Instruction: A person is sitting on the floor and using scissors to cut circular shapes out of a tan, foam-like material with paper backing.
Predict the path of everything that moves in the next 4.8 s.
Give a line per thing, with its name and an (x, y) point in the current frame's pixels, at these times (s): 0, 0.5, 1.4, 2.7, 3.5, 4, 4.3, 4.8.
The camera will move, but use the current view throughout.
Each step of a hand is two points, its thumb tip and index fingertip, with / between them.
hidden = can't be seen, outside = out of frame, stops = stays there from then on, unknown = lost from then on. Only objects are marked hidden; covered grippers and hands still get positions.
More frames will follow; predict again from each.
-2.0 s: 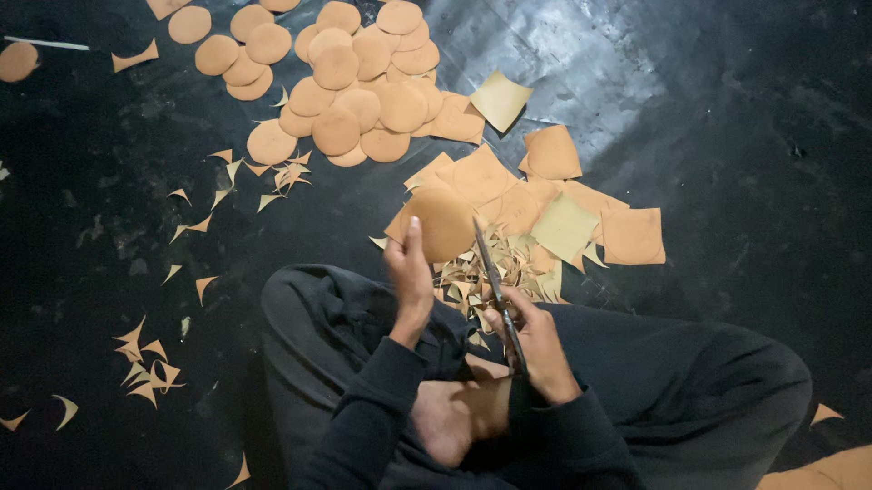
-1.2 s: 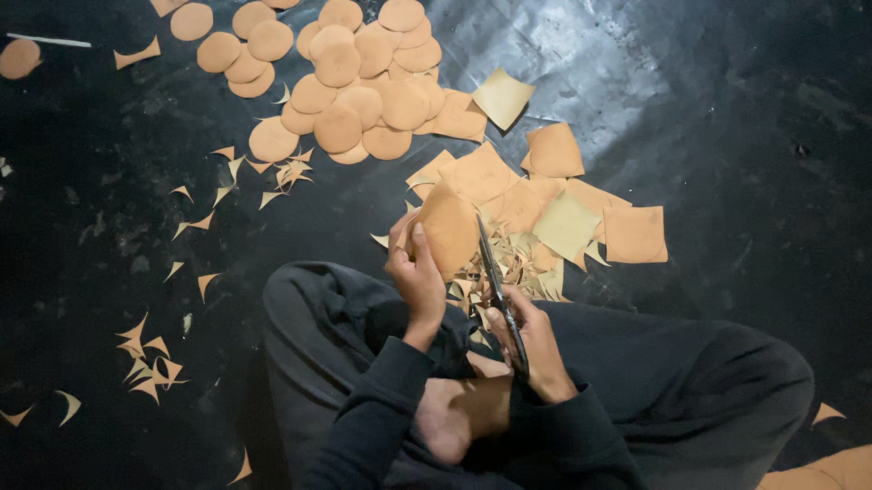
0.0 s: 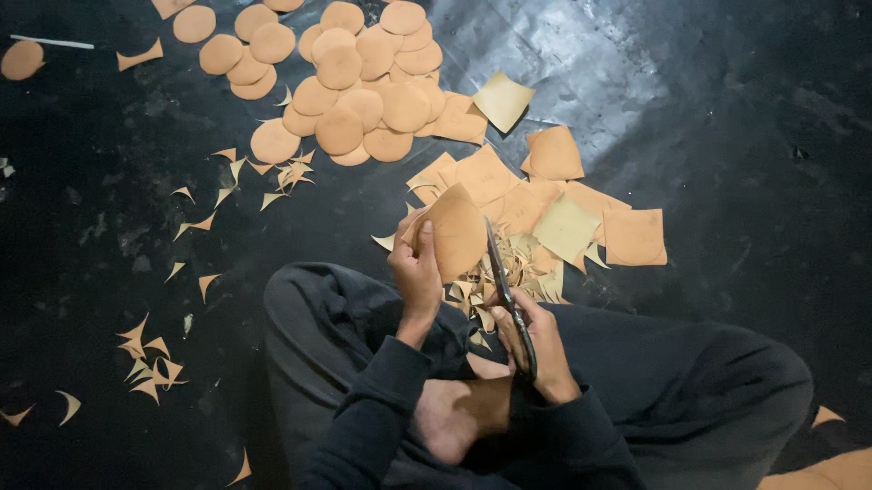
black scissors: (505, 295) (521, 285) (502, 297) (502, 297) (501, 294) (503, 296) stops
tan foam piece: (452, 233) (453, 235) (445, 249) (440, 243) (447, 232) stops
left hand: (423, 225)/(427, 212) (428, 221)/(435, 210) (437, 227)/(441, 212) (423, 221)/(421, 205) (415, 248)/(431, 227) (474, 243)/(454, 223) (475, 242)/(458, 225) (479, 247)/(463, 226)

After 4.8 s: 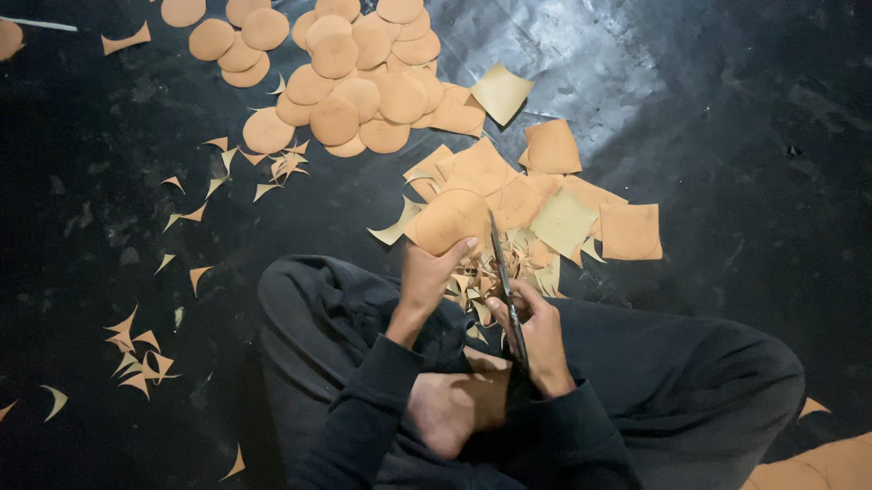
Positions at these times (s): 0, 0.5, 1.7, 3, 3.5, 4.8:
tan foam piece: (450, 225) (454, 227) (458, 234) (457, 249) stops
left hand: (477, 241)/(461, 221) (475, 252)/(465, 229) (475, 243)/(461, 227) (466, 251)/(460, 246) (466, 249)/(460, 244) (471, 239)/(451, 226)
right hand: (487, 301)/(490, 290) (491, 301)/(494, 293) (504, 295)/(500, 292) (494, 303)/(489, 290) stops

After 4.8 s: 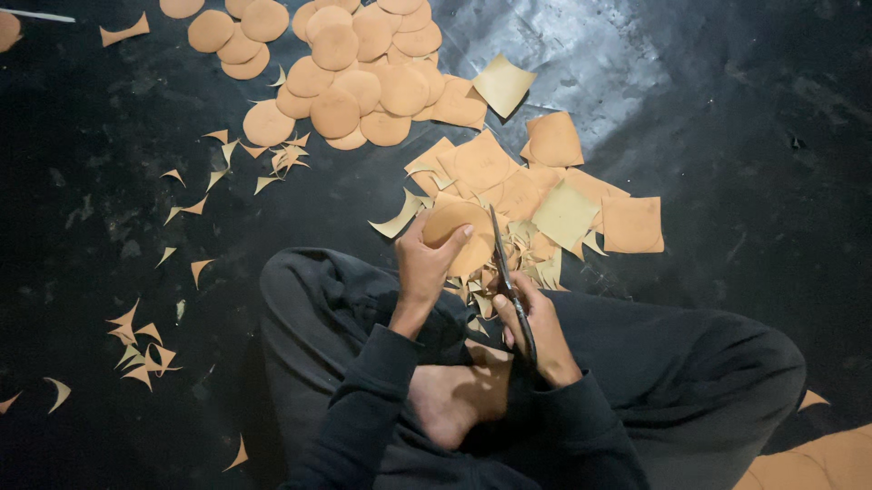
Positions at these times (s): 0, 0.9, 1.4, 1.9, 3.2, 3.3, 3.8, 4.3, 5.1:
black scissors: (508, 283) (511, 282) (511, 282) (508, 283) (509, 284) (509, 284) (508, 285) (517, 282) (534, 281)
tan foam piece: (459, 237) (461, 237) (461, 237) (453, 235) (454, 242) (456, 243) (456, 247) (458, 253) (481, 262)
left hand: (472, 231)/(452, 218) (470, 230)/(452, 216) (471, 229)/(452, 215) (465, 225)/(446, 208) (470, 242)/(454, 217) (467, 243)/(455, 217) (471, 246)/(459, 217) (469, 256)/(462, 226) (491, 261)/(487, 239)
right hand: (496, 296)/(490, 285) (501, 296)/(493, 284) (498, 291)/(495, 287) (489, 297)/(495, 288) (495, 300)/(497, 292) (495, 300)/(501, 287) (496, 299)/(499, 291) (499, 290)/(501, 285) (510, 287)/(511, 297)

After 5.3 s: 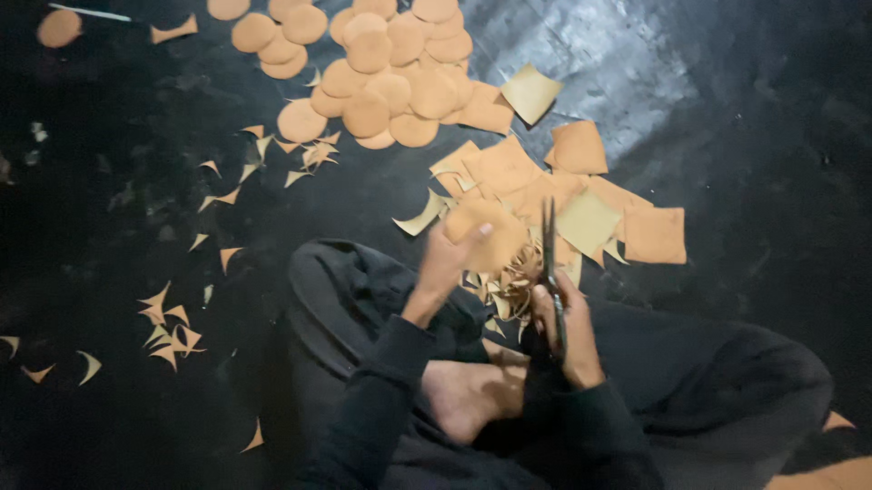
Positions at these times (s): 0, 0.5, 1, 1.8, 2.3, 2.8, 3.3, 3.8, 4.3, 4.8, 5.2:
black scissors: (550, 275) (535, 288) stops
left hand: (491, 228)/(480, 212) (502, 236)/(482, 208) (507, 236)/(482, 210) (505, 239)/(471, 210) (513, 246)/(478, 214) (514, 245)/(476, 214) (511, 244)/(481, 221) (503, 238)/(468, 209) (500, 235)/(466, 208) (490, 226)/(461, 202) (488, 225)/(463, 199)
right hand: (536, 289)/(530, 281) (527, 295)/(505, 281) (526, 293)/(507, 285) (529, 291)/(510, 290) (531, 291)/(515, 299) (527, 287)/(519, 296) (530, 291)/(520, 287) (522, 290)/(525, 289) stops

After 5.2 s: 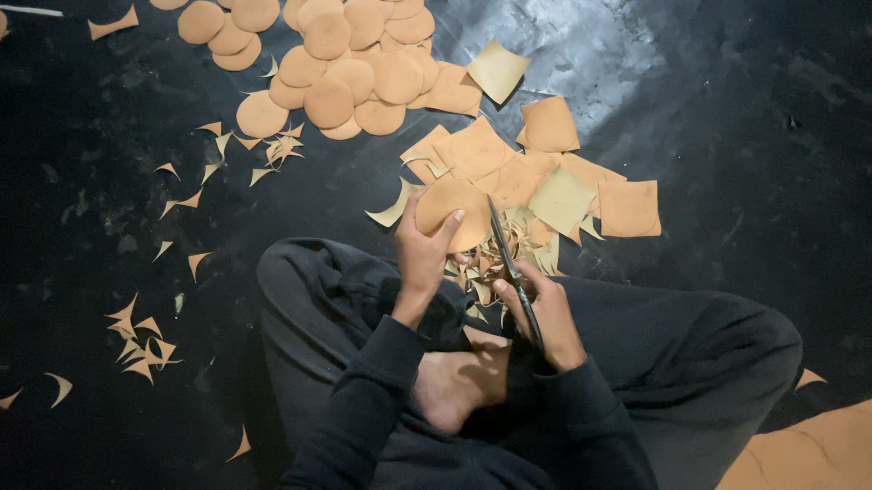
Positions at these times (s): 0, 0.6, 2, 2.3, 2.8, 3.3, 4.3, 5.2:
black scissors: (512, 272) (511, 273) (508, 277) (507, 277) (522, 268) (542, 258) (523, 268) (480, 234)
tan foam piece: (454, 215) (452, 218) (449, 232) (448, 233) (444, 249) outside stops
left hand: (456, 210)/(429, 185) (460, 215)/(449, 203) (458, 234)/(452, 212) (455, 234)/(452, 215) (449, 240)/(447, 225) (431, 208)/(436, 197) (491, 237)/(497, 239) (491, 247)/(485, 222)
right hand: (496, 281)/(496, 279) (497, 282)/(500, 281) (493, 292)/(498, 290) (493, 289)/(494, 282) (506, 273)/(504, 265) (531, 257)/(520, 259) (508, 270)/(505, 270) (496, 280)/(490, 264)

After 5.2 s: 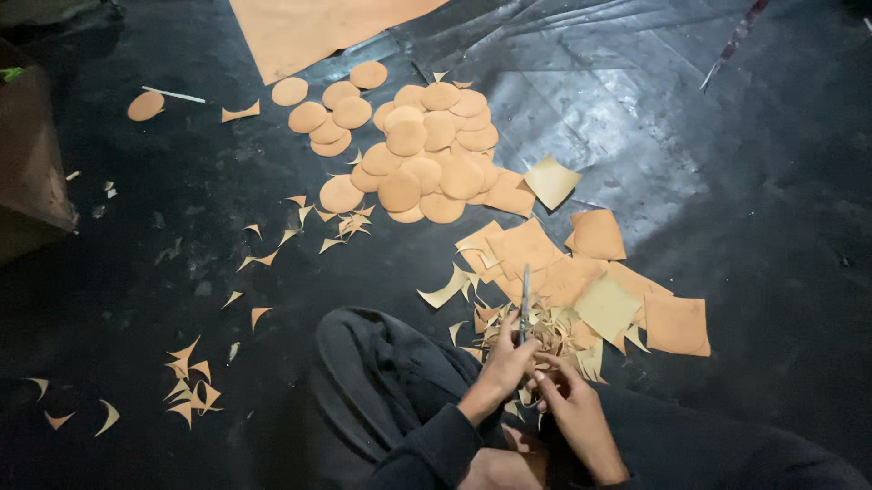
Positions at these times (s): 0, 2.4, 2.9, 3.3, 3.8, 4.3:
black scissors: (525, 327) (523, 321) (523, 322) (523, 320) (514, 309) (520, 305)
left hand: (536, 341)/(530, 315) (536, 330)/(520, 316) (535, 330)/(518, 315) (533, 330)/(524, 316) (520, 310)/(512, 294) (534, 308)/(513, 286)

